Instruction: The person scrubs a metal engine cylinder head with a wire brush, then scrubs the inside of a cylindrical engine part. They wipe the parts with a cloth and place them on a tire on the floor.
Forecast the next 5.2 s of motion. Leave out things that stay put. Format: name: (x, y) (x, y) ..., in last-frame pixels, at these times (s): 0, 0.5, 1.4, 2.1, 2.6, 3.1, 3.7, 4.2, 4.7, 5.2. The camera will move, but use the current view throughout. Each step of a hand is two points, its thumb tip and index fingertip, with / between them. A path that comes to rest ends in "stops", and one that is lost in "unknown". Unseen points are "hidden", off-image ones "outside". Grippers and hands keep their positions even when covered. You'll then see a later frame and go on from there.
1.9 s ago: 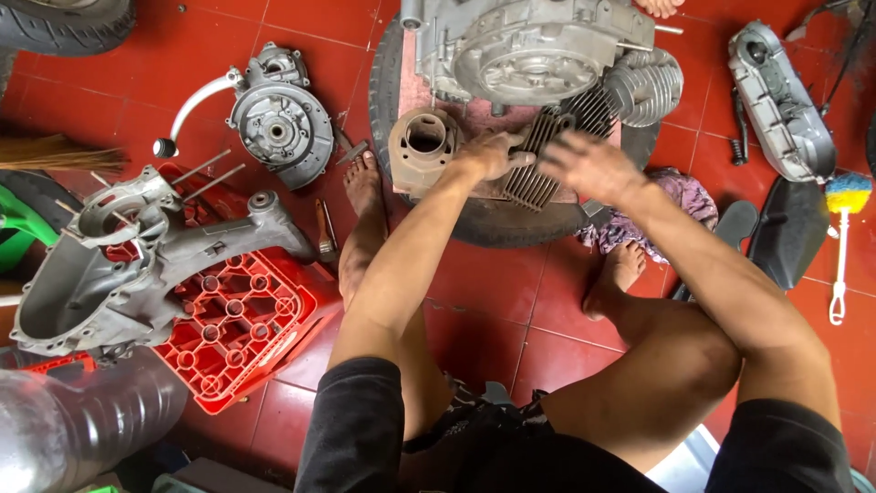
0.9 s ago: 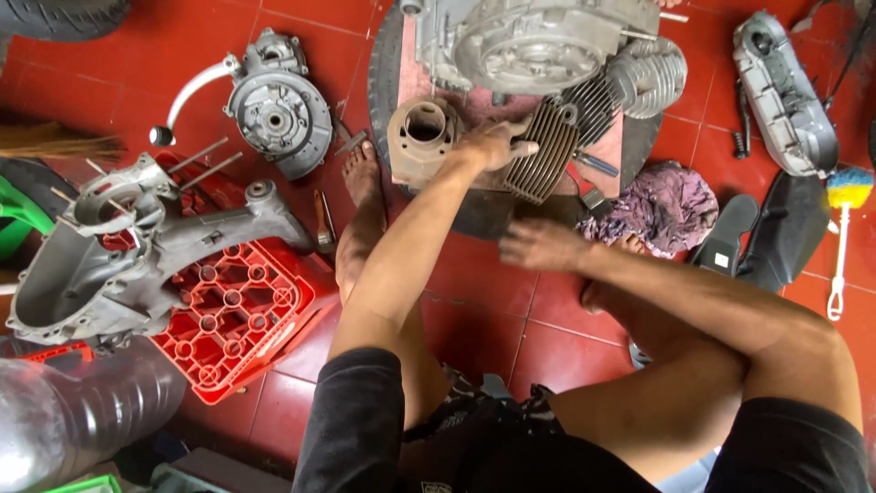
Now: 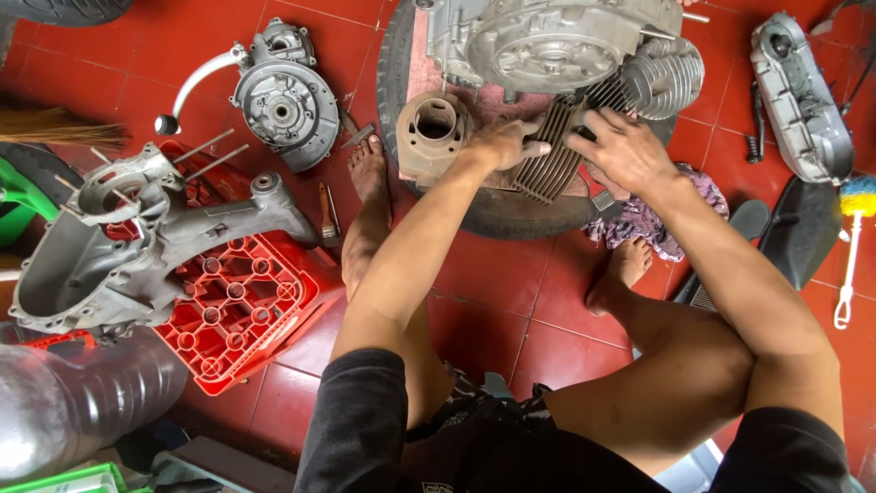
right hand: (593, 156)/(579, 139) (588, 157)/(580, 135) (558, 180)/(559, 182) (542, 199)/(543, 194) (579, 153)/(569, 149) (546, 175)/(543, 173) (527, 211)/(532, 213) (567, 165)/(563, 163) (561, 164)/(555, 164) (584, 133)/(578, 131)

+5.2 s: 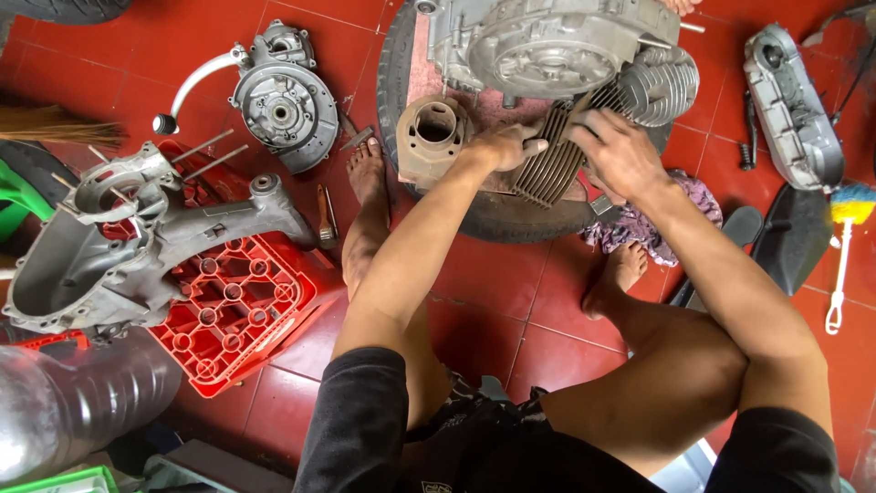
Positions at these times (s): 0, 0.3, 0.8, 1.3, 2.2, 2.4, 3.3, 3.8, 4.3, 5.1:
small piece of brown sandpaper: (578, 112) (567, 120) hidden hidden (569, 123) (569, 126) (571, 134) hidden hidden (572, 123)
right hand: (583, 137)/(577, 135) (574, 145)/(563, 145) (538, 204)/(528, 203) (522, 221)/(519, 216) (582, 147)/(573, 145) (578, 154)/(558, 151) (579, 161)/(571, 160) (559, 169)/(562, 169) (549, 177)/(549, 180) (567, 154)/(565, 156)

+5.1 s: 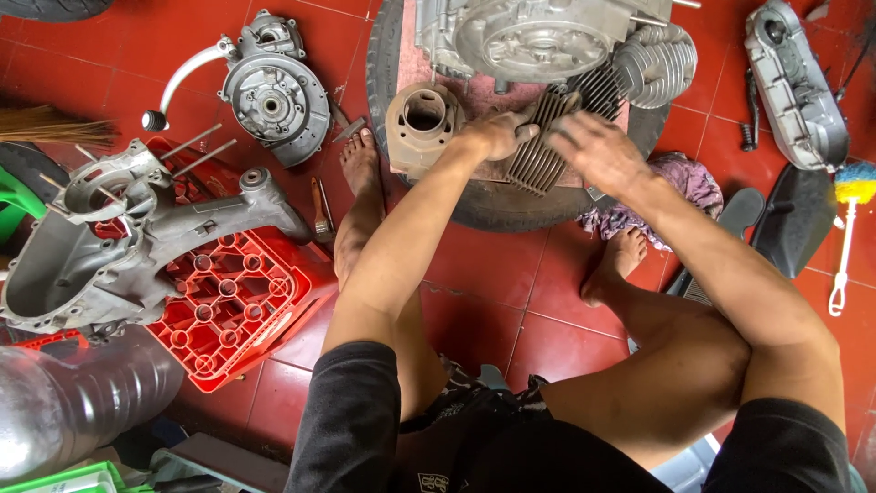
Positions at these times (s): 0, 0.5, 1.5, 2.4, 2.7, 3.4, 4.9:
right hand: (562, 140)/(561, 141) (566, 166)/(554, 167) (516, 218)/(507, 220) (577, 132)/(569, 130) (546, 181)/(536, 175) (589, 108)/(575, 101) (577, 132)/(570, 133)

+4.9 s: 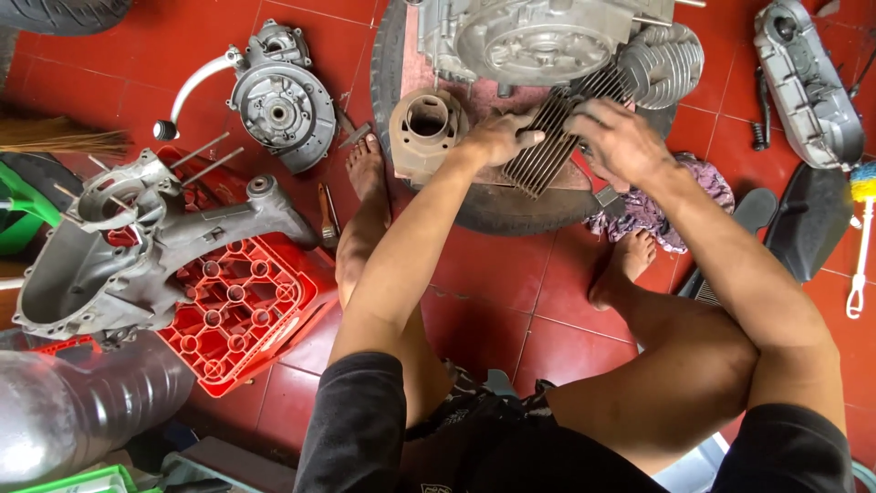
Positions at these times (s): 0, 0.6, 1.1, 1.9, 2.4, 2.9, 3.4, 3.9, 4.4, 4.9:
brown finned engine cylinder: (542, 147) (539, 141) (545, 137) (544, 142) (546, 137) (547, 137) (547, 140) (544, 145) (541, 129) (543, 136)
small piece of brown sandpaper: (575, 115) hidden hidden hidden hidden hidden hidden hidden (575, 104) (577, 188)
left hand: (544, 132)/(531, 118) (541, 128)/(534, 110) (545, 130)/(534, 111) (544, 132)/(535, 106) (550, 131)/(536, 116) (544, 134)/(536, 112) (545, 130)/(536, 106) (542, 128)/(536, 104) (539, 129)/(511, 111) (551, 136)/(511, 110)
right hand: (580, 133)/(573, 134) (564, 155)/(556, 153) (539, 180)/(539, 182) (588, 164)/(566, 153) (559, 185)/(540, 187) (544, 202)/(533, 197) (565, 179)/(540, 174) (587, 154)/(570, 140) (583, 130)/(593, 114) (568, 184)/(576, 178)

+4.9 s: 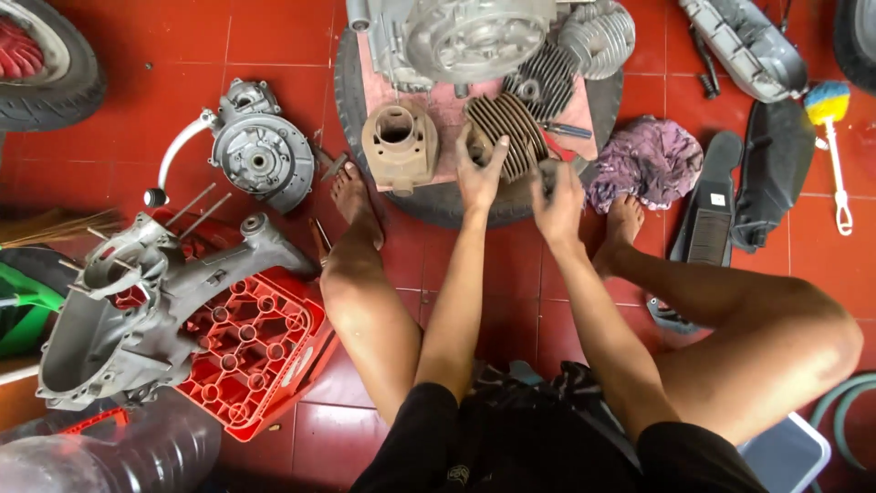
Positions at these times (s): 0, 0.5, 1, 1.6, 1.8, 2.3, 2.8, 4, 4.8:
small piece of brown sandpaper: (545, 174) (545, 173) (545, 160) (538, 153) (540, 152) (521, 121) (534, 131) (541, 160) (546, 171)
right hand: (536, 171)/(541, 164) (527, 165)/(532, 169) (537, 158)/(538, 163) (525, 147)/(528, 152) (526, 148)/(529, 154) (510, 125)/(515, 128) (520, 130)/(532, 137) (527, 153)/(539, 161) (548, 161)/(554, 166)

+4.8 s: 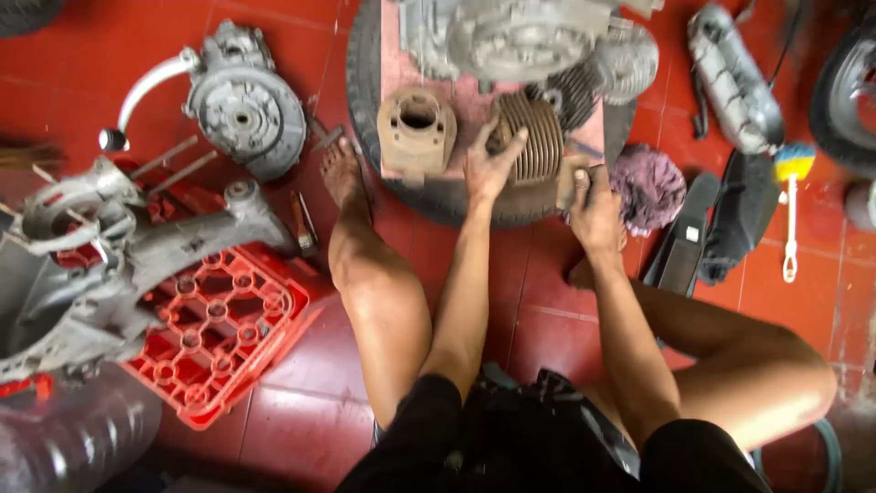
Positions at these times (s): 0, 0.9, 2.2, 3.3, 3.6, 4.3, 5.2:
brown finned engine cylinder: (524, 137) (529, 162) (511, 160) (517, 165) (524, 155) (520, 151) (519, 144)
small piece of brown sandpaper: (569, 185) (573, 182) (573, 154) (550, 182) (565, 154) (560, 166) (558, 151)
left hand: (528, 134)/(499, 120) (547, 149)/(522, 119) (519, 146)/(523, 133) (543, 161)/(539, 142) (543, 153)/(526, 124) (544, 148)/(524, 123) (547, 147)/(523, 123)
right hand: (575, 175)/(578, 181) (578, 171)/(584, 165) (577, 144)/(584, 131) (560, 169)/(549, 180) (570, 146)/(559, 168) (568, 154)/(554, 164) (564, 154)/(551, 171)

